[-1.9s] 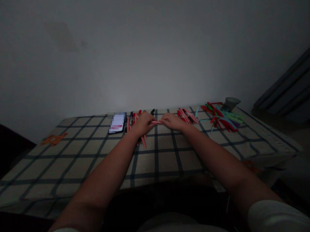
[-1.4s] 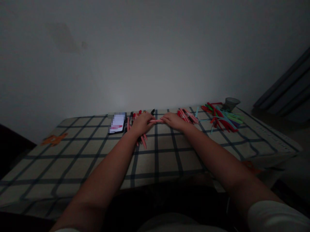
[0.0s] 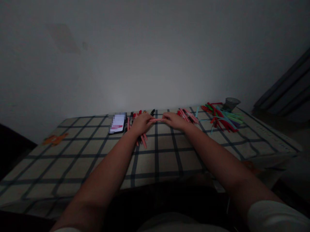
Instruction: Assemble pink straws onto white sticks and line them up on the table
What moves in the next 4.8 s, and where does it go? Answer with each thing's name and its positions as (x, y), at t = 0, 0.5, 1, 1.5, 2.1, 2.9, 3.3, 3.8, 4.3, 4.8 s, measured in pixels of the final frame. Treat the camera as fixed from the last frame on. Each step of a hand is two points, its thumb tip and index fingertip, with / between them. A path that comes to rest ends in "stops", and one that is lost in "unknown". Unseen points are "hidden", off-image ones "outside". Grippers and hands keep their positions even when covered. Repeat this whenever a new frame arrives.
pink pen: (156, 120) (152, 112) (140, 119) (140, 119) (141, 119) (157, 111) (163, 111) (193, 110) (193, 116) hidden
left hand: (155, 121)/(154, 120) (149, 109)/(148, 109) (128, 106)/(133, 114) (127, 107)/(130, 116) (127, 107)/(130, 116) (145, 107)/(153, 111) (162, 119)/(164, 116) (143, 108)/(145, 109) (144, 111)/(144, 111) (151, 121)/(147, 122)
right hand: (161, 120)/(164, 122) (161, 116)/(164, 119) (161, 119)/(164, 123) (161, 120)/(164, 124) (161, 121)/(164, 124) (167, 108)/(164, 110) (164, 109)/(162, 111) (189, 104)/(192, 108) (189, 112)/(190, 114) (191, 109)/(192, 111)

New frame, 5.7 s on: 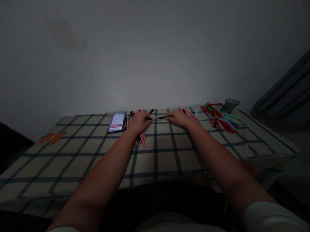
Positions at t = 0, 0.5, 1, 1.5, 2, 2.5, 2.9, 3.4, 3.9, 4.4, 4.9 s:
black and clear pen: (155, 118) (152, 121) (151, 120) (151, 121) (151, 122) (151, 122) (151, 122) (151, 122) (150, 122) stops
right hand: (167, 119)/(165, 120) (161, 121)/(162, 125) (161, 117)/(164, 123) (161, 121)/(162, 122) (160, 124)/(160, 121) (160, 123)/(160, 122) (160, 123)/(160, 120) (161, 123)/(160, 120) (163, 120)/(162, 118) (163, 118)/(162, 116) (165, 117)/(164, 115)

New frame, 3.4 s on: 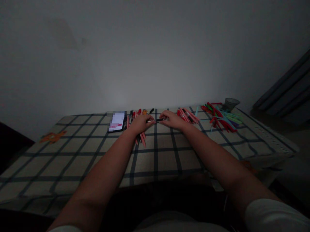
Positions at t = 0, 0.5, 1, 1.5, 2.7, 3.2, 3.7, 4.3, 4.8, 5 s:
black and clear pen: (151, 121) (150, 121) (148, 120) (148, 120) (148, 121) (149, 122) (149, 122) (149, 121) (149, 119) (147, 116)
black pen grip section: (160, 120) (162, 117) (164, 115) (165, 114) hidden (168, 117) hidden hidden hidden (170, 117)
thin pen refill: hidden (156, 119) (156, 118) (156, 118) (155, 119) (157, 120) (157, 121) (157, 120) (158, 115) (165, 106)
left hand: (155, 122)/(154, 121) (154, 122)/(153, 121) (152, 121)/(152, 119) (151, 121)/(151, 118) (151, 122)/(150, 121) (154, 123)/(154, 121) (153, 123)/(154, 121) (154, 122)/(154, 120) (153, 120)/(154, 115) (152, 117)/(153, 113)
right hand: (161, 122)/(160, 119) (163, 120)/(162, 118) (163, 117)/(162, 116) (165, 116)/(164, 114) (167, 122)/(167, 121) (166, 119)/(165, 117) (169, 118)/(169, 118) (166, 116)/(166, 116) (161, 115)/(160, 115) (168, 104)/(168, 106)

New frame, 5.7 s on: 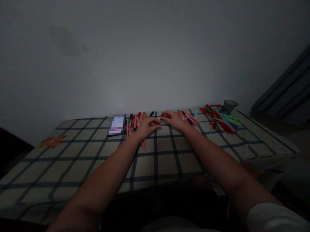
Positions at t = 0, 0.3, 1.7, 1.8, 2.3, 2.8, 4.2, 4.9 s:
thin pen refill: (163, 115) (163, 114) (170, 107) (169, 108) (166, 110) (164, 113) (157, 115) (157, 119)
left hand: (161, 126)/(160, 123) (158, 128)/(159, 126) (156, 124)/(156, 123) (156, 124)/(156, 123) (157, 124)/(157, 123) (157, 124)/(156, 121) (155, 121)/(155, 117) (152, 123)/(153, 119)
right hand: (161, 119)/(161, 118) (162, 119)/(161, 119) (168, 108)/(167, 108) (167, 109)/(166, 109) (165, 111)/(164, 110) (165, 110)/(165, 112) (170, 122)/(168, 122) (166, 118)/(164, 119)

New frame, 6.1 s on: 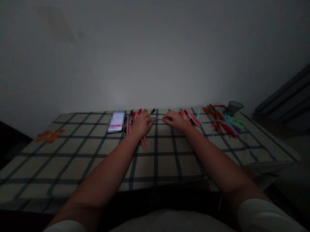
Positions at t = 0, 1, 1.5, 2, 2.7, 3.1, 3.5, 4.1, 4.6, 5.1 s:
black pen grip section: hidden (171, 117) (169, 116) (167, 117) (165, 118) (163, 119) stops
right hand: (164, 120)/(163, 120) (171, 119)/(169, 118) (169, 118)/(167, 116) (167, 119)/(165, 117) (164, 121)/(162, 119) (163, 121)/(161, 120) (162, 121)/(161, 123) (162, 120)/(162, 118) (163, 120)/(164, 121) (162, 120)/(163, 122)

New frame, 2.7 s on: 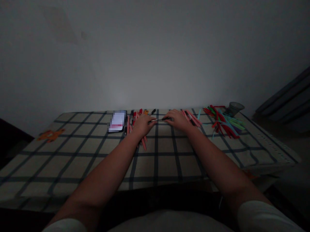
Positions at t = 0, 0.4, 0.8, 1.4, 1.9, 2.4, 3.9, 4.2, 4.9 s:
black and clear pen: (153, 121) (155, 123) (155, 122) (155, 119) (156, 121) (155, 120) (144, 118) (144, 118) (147, 118)
black pen grip section: (166, 119) (163, 119) (161, 121) (162, 118) (162, 120) (161, 119) (152, 121) (153, 122) (156, 121)
left hand: (156, 122)/(156, 120) (158, 123)/(157, 122) (157, 123)/(158, 121) (157, 122)/(157, 119) (157, 122)/(158, 120) (158, 122)/(158, 120) (132, 109)/(139, 113) (133, 109)/(139, 113) (132, 107)/(142, 115)
right hand: (165, 121)/(163, 120) (164, 122)/(161, 120) (162, 121)/(162, 123) (163, 121)/(163, 118) (163, 120)/(164, 121) (163, 121)/(163, 122) (163, 119)/(162, 123) (162, 120)/(162, 124) (159, 124)/(160, 125)

